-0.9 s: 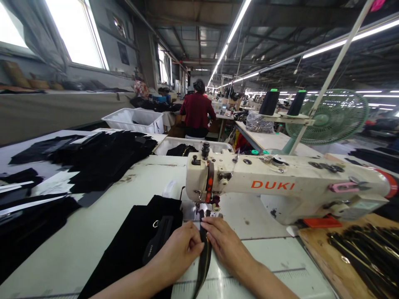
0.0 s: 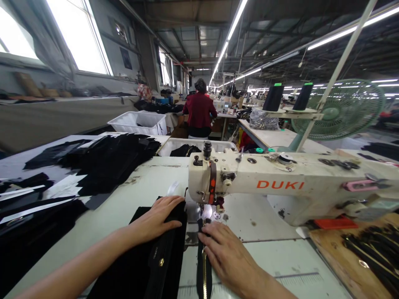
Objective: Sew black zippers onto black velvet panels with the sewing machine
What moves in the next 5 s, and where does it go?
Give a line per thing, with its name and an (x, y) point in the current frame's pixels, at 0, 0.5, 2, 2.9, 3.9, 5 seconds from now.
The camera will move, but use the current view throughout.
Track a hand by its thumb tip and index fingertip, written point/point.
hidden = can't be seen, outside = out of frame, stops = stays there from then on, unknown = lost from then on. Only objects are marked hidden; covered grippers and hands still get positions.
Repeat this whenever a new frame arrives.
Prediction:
black zipper with gold teeth: (204, 264) (207, 262) (207, 247) (207, 254) (236, 239) (209, 272)
black velvet panel with gold fittings: (151, 259) (169, 252) (174, 239) (171, 245) (167, 253) (167, 271)
left hand: (179, 219)/(186, 203) (191, 230)/(195, 209) (196, 240)/(206, 220) (199, 235)/(207, 214) (172, 267)/(185, 244) outside
right hand: (207, 249)/(196, 237) (210, 263)/(200, 236) (209, 231)/(202, 215) (213, 230)/(202, 215) (238, 244)/(233, 251) outside

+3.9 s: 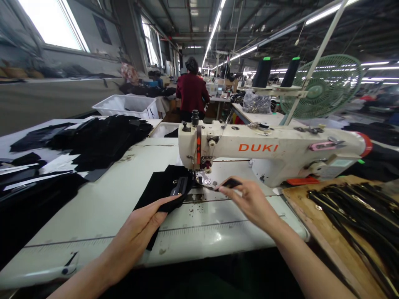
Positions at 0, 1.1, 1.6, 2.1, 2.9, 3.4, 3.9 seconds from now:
black zipper with gold teeth: (219, 188) (199, 215) (199, 200) (197, 196) (198, 206) stops
black velvet panel with gold fittings: (163, 198) (165, 213) (166, 198) (167, 186) (168, 190) (173, 190) (168, 191)
left hand: (168, 208)/(179, 195) (184, 266)/(205, 230) unknown
right hand: (221, 190)/(218, 196) (205, 246)/(198, 251) (197, 202)/(193, 196) (203, 189)/(192, 183) (204, 177)/(202, 180) (201, 172)/(199, 174) (206, 175)/(203, 173)

